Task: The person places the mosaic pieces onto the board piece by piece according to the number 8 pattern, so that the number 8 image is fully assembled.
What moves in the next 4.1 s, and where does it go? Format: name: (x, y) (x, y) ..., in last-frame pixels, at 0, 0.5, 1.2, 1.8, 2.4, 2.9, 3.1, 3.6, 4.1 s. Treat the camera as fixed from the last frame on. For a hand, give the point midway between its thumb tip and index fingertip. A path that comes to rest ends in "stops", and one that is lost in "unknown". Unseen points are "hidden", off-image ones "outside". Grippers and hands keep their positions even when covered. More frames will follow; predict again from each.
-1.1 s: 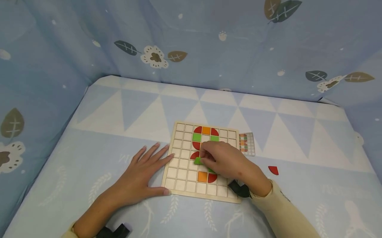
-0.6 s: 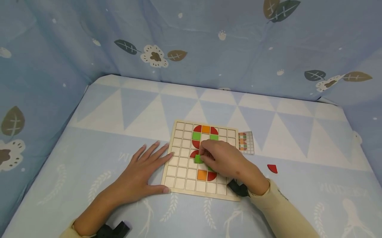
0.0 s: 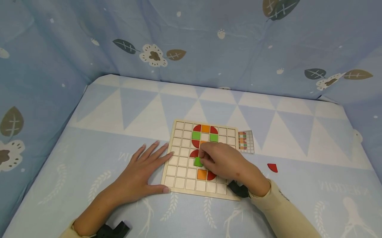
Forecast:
red quarter-circle tile: (273, 167) (273, 167) (273, 167) (273, 167) (273, 167) (273, 167) (269, 168) (261, 170) (254, 165)
right hand: (200, 161) (203, 161) (194, 160) (192, 160) (222, 145) (258, 163) (255, 167) (258, 172) (249, 169)

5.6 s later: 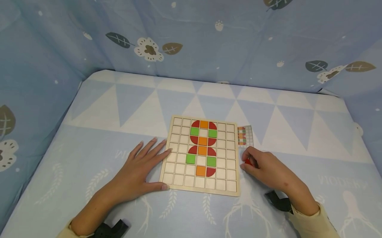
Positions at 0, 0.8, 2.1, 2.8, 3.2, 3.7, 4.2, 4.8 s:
red quarter-circle tile: (249, 161) (248, 162) hidden (247, 160) (238, 162) (202, 168) (191, 170) (191, 170)

